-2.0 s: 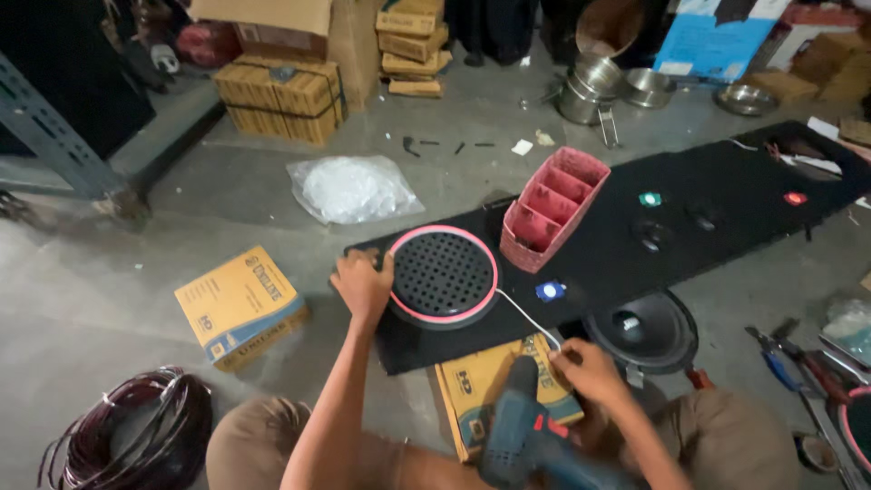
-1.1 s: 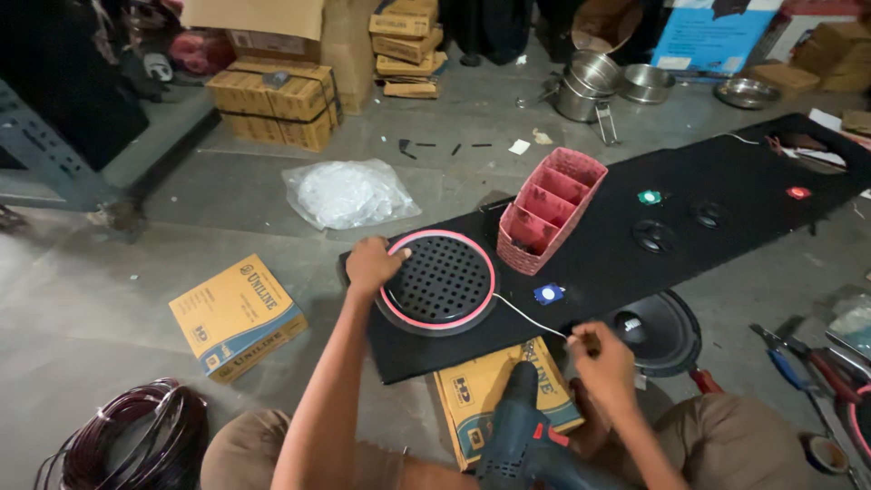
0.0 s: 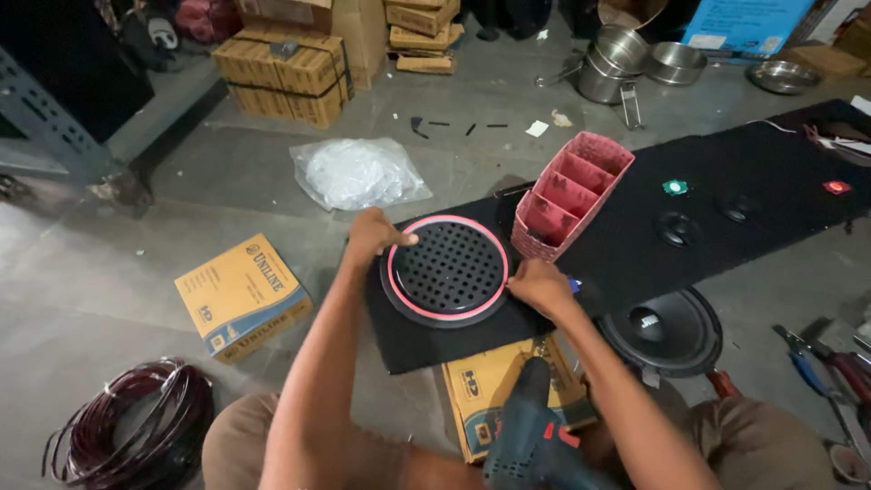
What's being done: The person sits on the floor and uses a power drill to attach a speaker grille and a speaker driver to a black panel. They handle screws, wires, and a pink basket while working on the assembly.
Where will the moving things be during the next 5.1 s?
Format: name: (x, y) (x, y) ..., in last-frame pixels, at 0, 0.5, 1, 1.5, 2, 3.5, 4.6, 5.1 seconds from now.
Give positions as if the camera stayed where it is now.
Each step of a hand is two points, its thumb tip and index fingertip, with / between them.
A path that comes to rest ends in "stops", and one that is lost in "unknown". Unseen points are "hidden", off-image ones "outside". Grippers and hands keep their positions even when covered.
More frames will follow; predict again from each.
left hand: (410, 242)/(387, 242) (394, 223)/(380, 204) (399, 240)/(380, 241) (399, 239)/(385, 237) (379, 242)/(374, 225) (519, 302)/(526, 290) (518, 302)/(535, 286) (517, 301)/(535, 285)
right hand: (512, 282)/(520, 279) (517, 286)/(520, 291) (515, 289)/(531, 297) (513, 287)/(527, 293) (554, 275)/(552, 274) (587, 299)/(575, 283) stops

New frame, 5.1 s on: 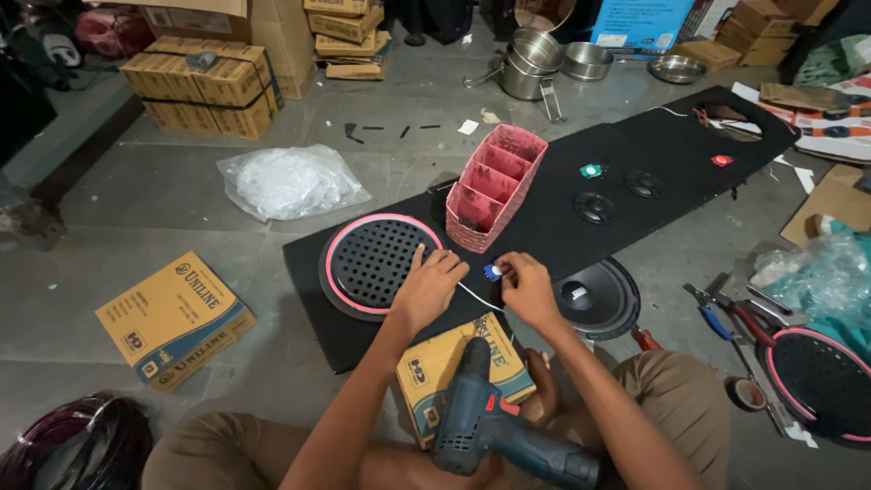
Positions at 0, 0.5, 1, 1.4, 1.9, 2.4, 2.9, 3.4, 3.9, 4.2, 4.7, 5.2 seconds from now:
thin white wire: (485, 302) (470, 289) (461, 283) (467, 290) stops
left hand: (451, 287)/(465, 270) (455, 285)/(463, 269) (455, 286)/(463, 261) (163, 279)/(163, 276) (182, 298)/(187, 296) (174, 317)/(184, 316) (164, 315)/(179, 315) (153, 302)/(173, 303) (76, 231)/(118, 225) (279, 203)/(289, 200) (355, 197)/(356, 164) (357, 179)/(350, 144)
right hand: (510, 277)/(499, 263) (488, 287)/(482, 271) (467, 289)/(470, 280) (486, 274)/(486, 266) (486, 275)/(488, 266) (488, 276)/(488, 267) (487, 275)/(489, 268) (487, 275)/(488, 267) (486, 271)/(486, 262) (481, 275)/(483, 265) stops

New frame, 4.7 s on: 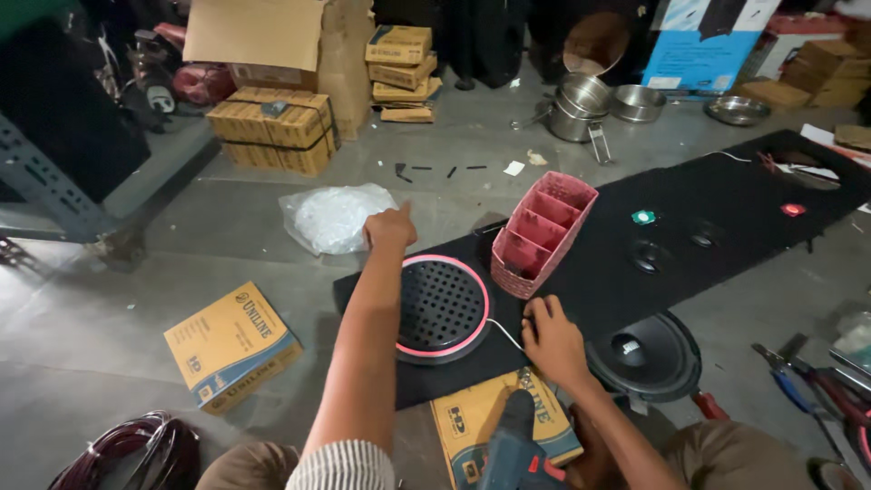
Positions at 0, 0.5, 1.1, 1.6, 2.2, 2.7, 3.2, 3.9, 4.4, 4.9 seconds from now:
left hand: (406, 238)/(408, 206) (409, 221)/(404, 187) (425, 253)/(412, 213) (422, 244)/(410, 189) (422, 243)/(407, 246) (412, 251)/(403, 263) (412, 270)/(400, 266) (278, 323)/(311, 282) (277, 324)/(313, 278) (279, 314)/(316, 271)

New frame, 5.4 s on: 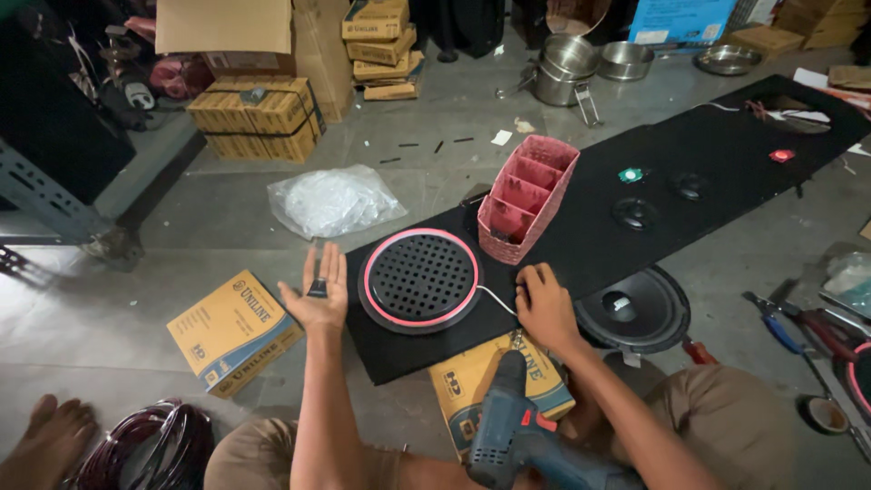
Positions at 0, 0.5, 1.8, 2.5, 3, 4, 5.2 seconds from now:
thin white wire: (499, 302) (499, 302) (534, 249) stops
small black plastic clip: (317, 289) hidden (478, 297) (494, 296) (494, 293) (486, 302) (486, 307)
left hand: (275, 283)/(313, 246) (391, 234)/(389, 243) (472, 284)/(473, 282) (485, 293)/(485, 275) (482, 287)/(489, 284) (477, 309)/(485, 291) (487, 312)/(484, 298)
right hand: (519, 288)/(521, 280) (517, 287)/(520, 279) (522, 285)/(521, 275) (502, 305)/(502, 301) (513, 298)/(502, 286) (503, 298)/(500, 290) (503, 311)/(493, 304)

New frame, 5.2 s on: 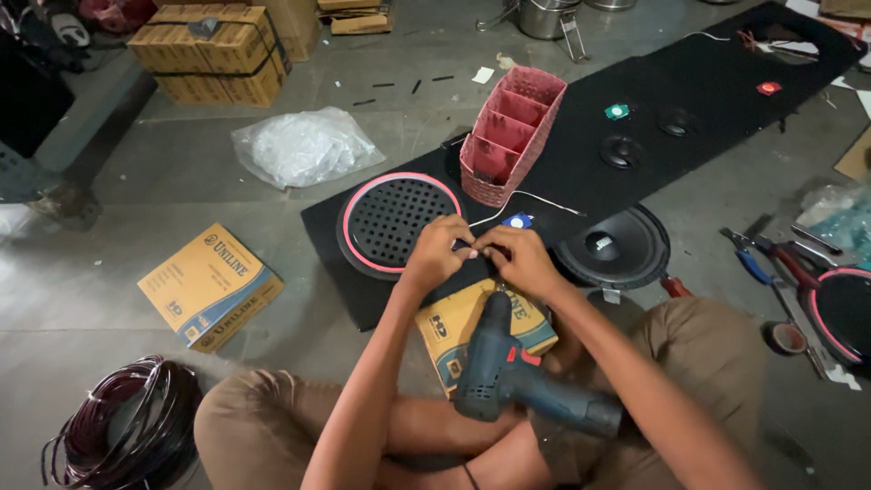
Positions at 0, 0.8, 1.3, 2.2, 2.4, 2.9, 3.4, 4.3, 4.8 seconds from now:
cordless power drill: (499, 366) (503, 349) (571, 252) (542, 215) (520, 197) (507, 183) (504, 185) stops
right hand: (489, 253)/(479, 247) (522, 383)/(525, 312) (543, 264)/(542, 240) (517, 233)/(523, 228) (501, 222)/(506, 217) (506, 227)/(510, 217) (531, 228)/(543, 225) (531, 222)/(533, 218) (533, 224)/(536, 220)

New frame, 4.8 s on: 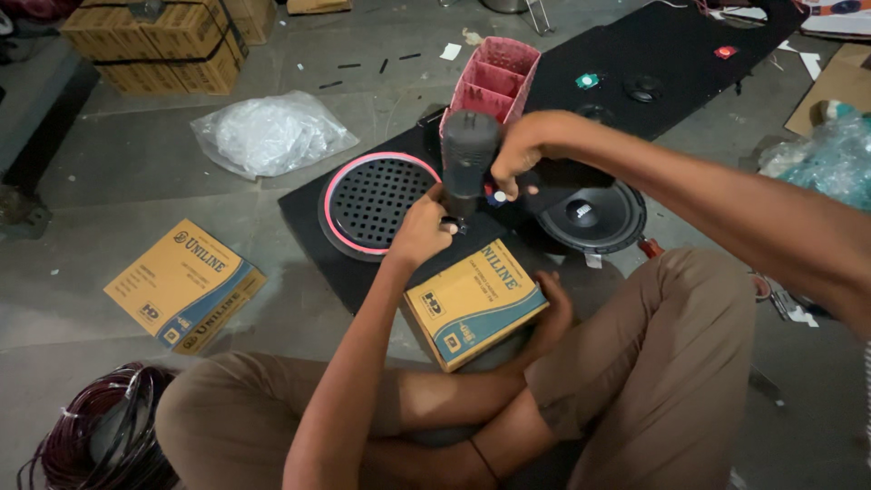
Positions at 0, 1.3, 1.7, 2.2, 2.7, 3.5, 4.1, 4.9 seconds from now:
cordless power drill: (475, 161) (470, 156) (468, 157) (467, 158) (470, 154) (475, 168) (471, 163) (530, 229)
left hand: (446, 230)/(453, 215) (444, 227)/(451, 214) (444, 227)/(453, 216) (444, 226)/(449, 216) (445, 228)/(449, 216) (440, 218)/(444, 200) (442, 223)/(438, 207) (443, 218)/(439, 208)
right hand: (514, 196)/(517, 193) (506, 197)/(509, 190) (505, 198)/(507, 191) (505, 198)/(509, 194) (512, 192)/(513, 186) (514, 196)/(513, 187) (507, 197)/(511, 188) (543, 260)/(538, 216)

